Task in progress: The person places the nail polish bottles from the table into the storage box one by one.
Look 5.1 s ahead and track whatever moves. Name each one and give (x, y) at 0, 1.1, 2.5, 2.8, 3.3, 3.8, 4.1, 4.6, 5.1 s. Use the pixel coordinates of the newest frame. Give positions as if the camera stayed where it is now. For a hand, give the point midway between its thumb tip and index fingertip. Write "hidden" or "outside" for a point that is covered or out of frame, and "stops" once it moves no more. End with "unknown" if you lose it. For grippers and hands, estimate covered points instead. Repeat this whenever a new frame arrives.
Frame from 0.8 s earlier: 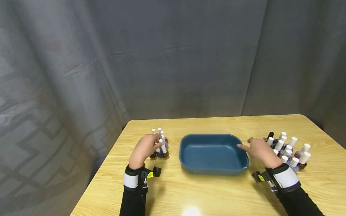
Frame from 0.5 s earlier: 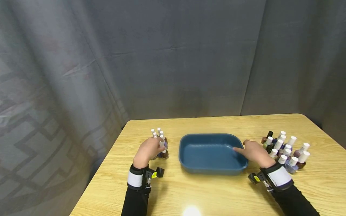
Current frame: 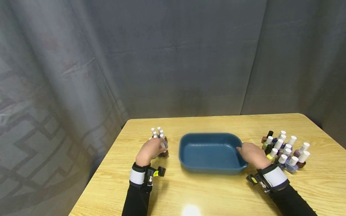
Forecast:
dark red nail polish bottle: (164, 151) (182, 146) (192, 161) stops
left hand: (167, 149) (182, 146) (192, 163) (194, 163) (194, 159) (154, 141) (149, 146) (152, 147) (147, 147)

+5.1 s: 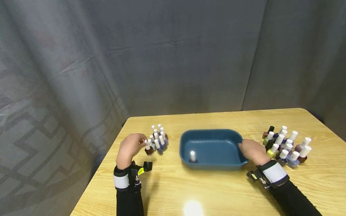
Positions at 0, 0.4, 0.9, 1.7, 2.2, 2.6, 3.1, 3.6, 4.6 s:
dark brown nail polish bottle: (148, 148) (159, 142) (188, 144) (191, 150) stops
left hand: (148, 145) (158, 139) (189, 142) (194, 150) (194, 151) (195, 150) (195, 150) (194, 147) (159, 144)

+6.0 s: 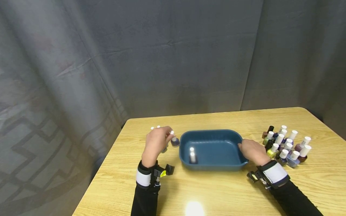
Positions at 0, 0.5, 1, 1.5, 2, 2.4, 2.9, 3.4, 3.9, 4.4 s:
blue nail polish bottle: (174, 139) (189, 138) (192, 144) stops
left hand: (175, 136) (191, 139) (194, 143) (192, 147) (193, 148) (195, 146) (177, 136) (163, 138) stops

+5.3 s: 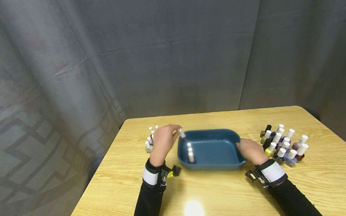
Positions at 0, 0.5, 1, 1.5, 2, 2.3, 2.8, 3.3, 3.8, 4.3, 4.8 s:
blue nail polish bottle: (183, 135) (189, 139) stops
left hand: (183, 131) (191, 137) (189, 140) (190, 140) (190, 140) (191, 140) (192, 141) (183, 135) (160, 132) (163, 136) (165, 134)

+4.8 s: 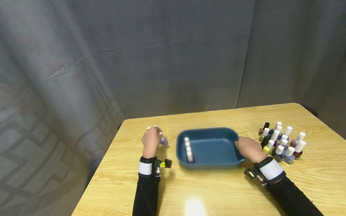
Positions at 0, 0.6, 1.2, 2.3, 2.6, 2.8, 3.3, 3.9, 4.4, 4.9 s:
purple nail polish bottle: (163, 140) (176, 129) (185, 135) stops
lilac nail polish bottle: (154, 142) (154, 142) (154, 142) (154, 142) (154, 142) (154, 142) (154, 142) (155, 143) (156, 138) (164, 134)
left hand: (163, 134) (175, 124) (187, 134) (190, 136) (190, 136) (190, 135) (155, 131) (154, 138) (155, 133) (163, 128)

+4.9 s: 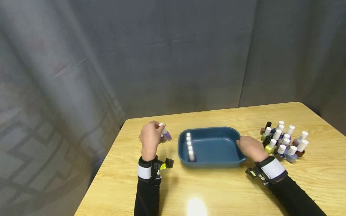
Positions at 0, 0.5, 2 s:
lilac nail polish bottle: (166, 133) (182, 128) (190, 133)
left hand: (164, 127) (180, 122) (190, 132)

